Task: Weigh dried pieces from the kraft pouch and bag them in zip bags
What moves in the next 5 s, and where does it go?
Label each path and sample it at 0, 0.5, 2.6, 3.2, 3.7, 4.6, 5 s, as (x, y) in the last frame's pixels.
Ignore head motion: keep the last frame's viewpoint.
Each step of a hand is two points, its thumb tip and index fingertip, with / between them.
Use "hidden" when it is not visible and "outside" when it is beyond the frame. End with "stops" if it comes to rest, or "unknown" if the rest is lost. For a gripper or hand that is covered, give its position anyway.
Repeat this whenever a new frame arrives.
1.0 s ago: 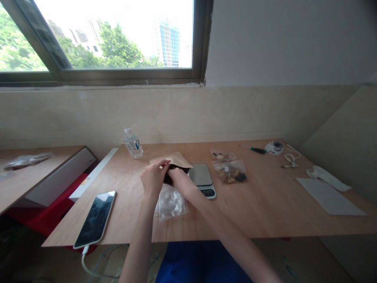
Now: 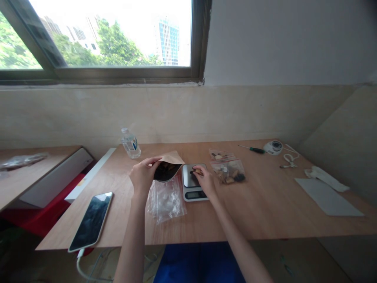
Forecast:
left hand: (159, 160)/(158, 158) (159, 162)/(158, 160) (167, 166)/(166, 164) (168, 165)/(168, 163) (165, 159)/(165, 158) stops
right hand: (196, 172)/(194, 169) (203, 172)/(200, 167) (161, 179)/(160, 175) (168, 181)/(167, 179) (190, 175)/(189, 172) (199, 177)/(196, 172) (203, 181)/(203, 172)

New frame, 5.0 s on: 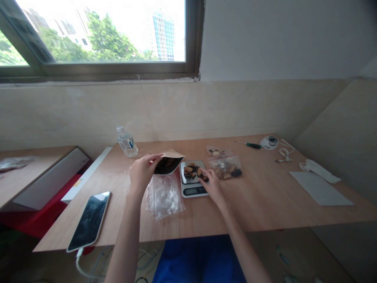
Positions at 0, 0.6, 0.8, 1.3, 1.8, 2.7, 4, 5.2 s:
kraft paper pouch with red label: (166, 162) (166, 162) (167, 161) (161, 156) (158, 149) stops
clear zip bag: hidden hidden hidden hidden hidden (166, 192) (167, 191) (174, 189)
left hand: (161, 157)/(161, 156) (161, 158)/(162, 156) (161, 158)/(162, 156) (153, 149)/(153, 146) (160, 167)/(157, 162) (177, 195)/(177, 199) (179, 196)/(177, 199) (162, 193)/(163, 189)
right hand: (201, 177)/(200, 169) (201, 177)/(200, 177) (196, 177)/(193, 173) (209, 173)/(203, 172) (215, 182)/(210, 181) (191, 175)/(190, 173) (185, 177)/(184, 177) (186, 192)/(186, 200)

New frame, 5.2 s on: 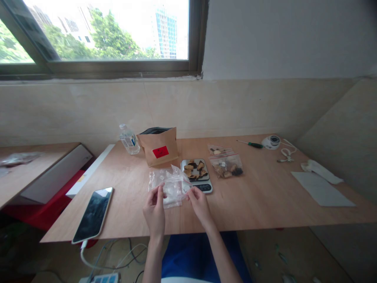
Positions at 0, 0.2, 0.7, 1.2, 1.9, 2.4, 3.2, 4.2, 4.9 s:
clear zip bag: (174, 186) (167, 178) (172, 175) (174, 177) (178, 173) (177, 176) (180, 177) stops
bunch of brown dried pieces: (194, 170) (194, 170) (194, 170) (194, 170) (191, 168) (189, 171) (194, 168) (184, 173) (182, 177)
left hand: (163, 189)/(164, 185) (164, 188)/(163, 188) (169, 178)/(170, 182) (171, 179)/(172, 182) (180, 179)/(180, 182) (171, 179)/(172, 177) (174, 180)/(174, 180) stops
right hand: (186, 189)/(187, 197) (193, 188)/(190, 193) (197, 177)/(200, 169) (198, 174)/(199, 173) (188, 172)/(188, 164) (194, 166)/(189, 163) (188, 175)/(188, 169) (185, 164)/(180, 161) (191, 168)/(192, 162)

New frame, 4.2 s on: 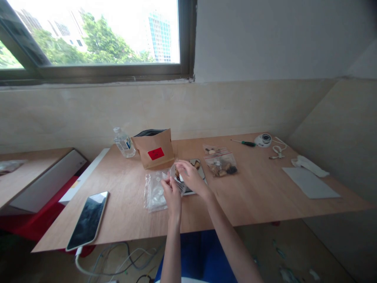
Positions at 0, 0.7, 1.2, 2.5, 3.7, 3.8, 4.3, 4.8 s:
clear zip bag: (176, 179) (177, 177) (177, 177) (178, 182) (184, 182) (185, 186) (179, 194) (181, 195)
bunch of brown dried pieces: (179, 174) (177, 177) (177, 179) (178, 183) (186, 191) (190, 194) (182, 197) (186, 197)
left hand: (172, 177)/(173, 181) (170, 178)/(171, 183) (169, 178)/(170, 182) (171, 179)/(171, 182) (171, 182)/(168, 176) (172, 183)/(169, 177) (168, 184)/(171, 183) (161, 186)/(166, 186)
right hand: (180, 165)/(175, 162) (187, 168)/(188, 163) (195, 166)/(192, 161) (182, 172)/(179, 166) (198, 189)/(192, 192) (201, 190)/(195, 193) (207, 186)/(203, 184) (197, 184)/(192, 181)

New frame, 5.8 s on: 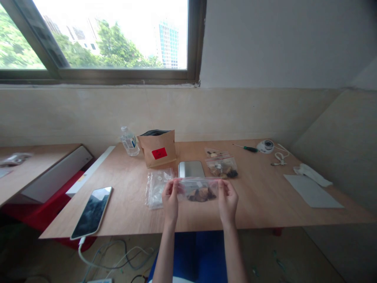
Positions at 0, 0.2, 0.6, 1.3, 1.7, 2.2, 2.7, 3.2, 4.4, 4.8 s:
right hand: (220, 181)/(216, 183) (217, 181)/(213, 181) (214, 180)/(210, 179) (217, 181)/(214, 180) (216, 181)/(212, 180) (216, 183)/(213, 182) (215, 181)/(211, 180) (211, 183)/(208, 182) (205, 184)/(203, 184) (205, 185)/(203, 184)

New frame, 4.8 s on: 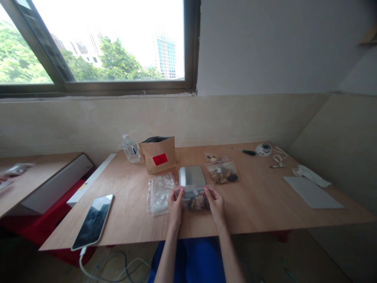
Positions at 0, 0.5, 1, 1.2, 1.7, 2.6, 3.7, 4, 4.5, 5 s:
clear zip bag: (194, 199) (195, 200) (195, 201) (195, 200) (195, 202) (195, 202) (192, 201) (191, 200) (198, 192) (223, 179)
bunch of brown dried pieces: (198, 203) (197, 203) (197, 204) (197, 204) (197, 205) (196, 205) (193, 205) (194, 204) (203, 198) (226, 182)
left hand: (184, 190)/(186, 190) (184, 190)/(186, 190) (187, 191)/(188, 191) (187, 192)/(188, 191) (187, 192)/(188, 193) (192, 193)/(193, 194) (187, 192)/(189, 193) (177, 187)/(185, 193) stops
right hand: (206, 189)/(204, 188) (203, 191)/(202, 191) (202, 191)/(201, 190) (199, 192)/(198, 190) (202, 192)/(201, 192) (198, 193)/(198, 193) (197, 191)/(194, 192) (206, 188)/(199, 193) (218, 180)/(211, 186) (233, 168)/(240, 166)

